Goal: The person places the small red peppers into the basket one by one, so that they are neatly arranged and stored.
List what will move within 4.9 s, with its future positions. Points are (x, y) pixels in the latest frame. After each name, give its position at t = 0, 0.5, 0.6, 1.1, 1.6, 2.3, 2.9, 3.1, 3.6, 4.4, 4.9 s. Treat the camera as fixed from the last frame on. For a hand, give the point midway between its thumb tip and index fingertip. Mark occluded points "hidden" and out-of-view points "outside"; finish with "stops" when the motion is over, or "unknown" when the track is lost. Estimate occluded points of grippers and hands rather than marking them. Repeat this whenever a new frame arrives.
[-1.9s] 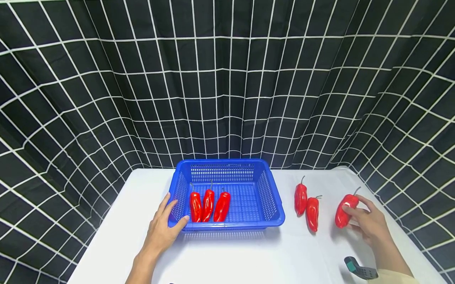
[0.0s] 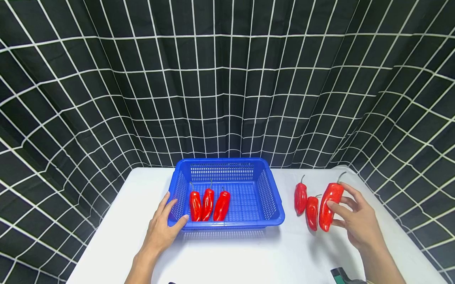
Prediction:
small red pepper: (330, 206) (322, 205) (320, 205) (307, 204) (292, 201) (275, 196) (263, 193) (260, 193) (253, 195) (244, 197) (241, 201)
right hand: (338, 190) (330, 189) (328, 189) (315, 187) (301, 185) (281, 181) (270, 180) (267, 180) (259, 182) (247, 186) (244, 191)

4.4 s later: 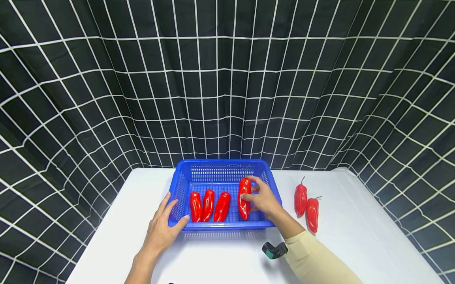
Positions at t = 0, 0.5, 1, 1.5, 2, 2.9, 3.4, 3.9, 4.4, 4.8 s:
small red pepper: (245, 198) (242, 202) (241, 204) (239, 205) stops
right hand: (248, 187) (245, 192) (244, 196) (242, 198) (242, 198) (246, 189) (251, 187) (255, 189) (265, 192) (273, 198)

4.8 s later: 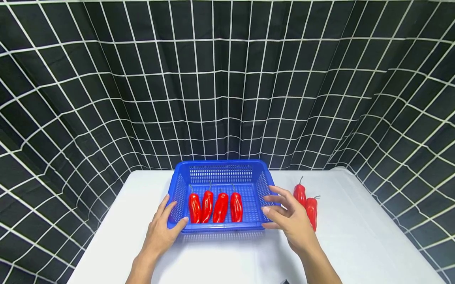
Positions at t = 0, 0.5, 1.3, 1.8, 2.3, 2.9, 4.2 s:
right hand: (271, 198) (282, 201) (298, 202) (310, 200) (320, 197) (325, 196) (322, 206)

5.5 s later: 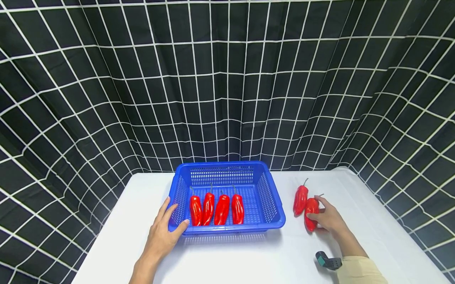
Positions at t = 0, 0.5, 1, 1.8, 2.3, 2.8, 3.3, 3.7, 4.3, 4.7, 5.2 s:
small red pepper: (311, 215) (312, 216) (319, 219) (328, 214) (327, 212) (326, 212) (321, 211) (314, 208) (298, 201) (287, 198) (278, 196)
right hand: (317, 208) (318, 208) (327, 210) (335, 204) (334, 199) (334, 197) (330, 197) (322, 194) (305, 187) (295, 185) (284, 184)

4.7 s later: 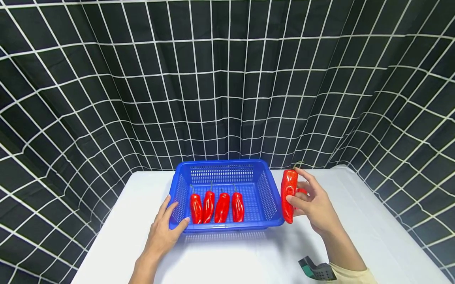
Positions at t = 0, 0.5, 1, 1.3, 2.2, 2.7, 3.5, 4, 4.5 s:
small red pepper: (288, 196) (278, 194) (270, 193) (265, 193) (254, 196) (249, 199) (246, 203) stops
right hand: (295, 183) (285, 182) (276, 182) (271, 183) (259, 185) (252, 190) (251, 195) (251, 195) (254, 189)

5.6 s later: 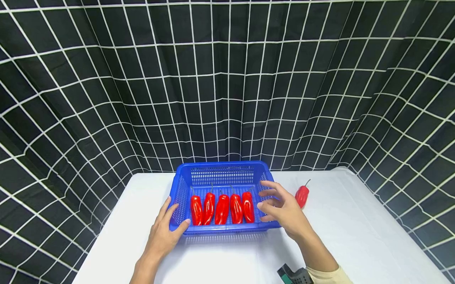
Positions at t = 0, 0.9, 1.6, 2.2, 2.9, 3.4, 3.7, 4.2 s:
right hand: (264, 194) (285, 198) (301, 191) (311, 183) (316, 179) (318, 179) (318, 181) (316, 185)

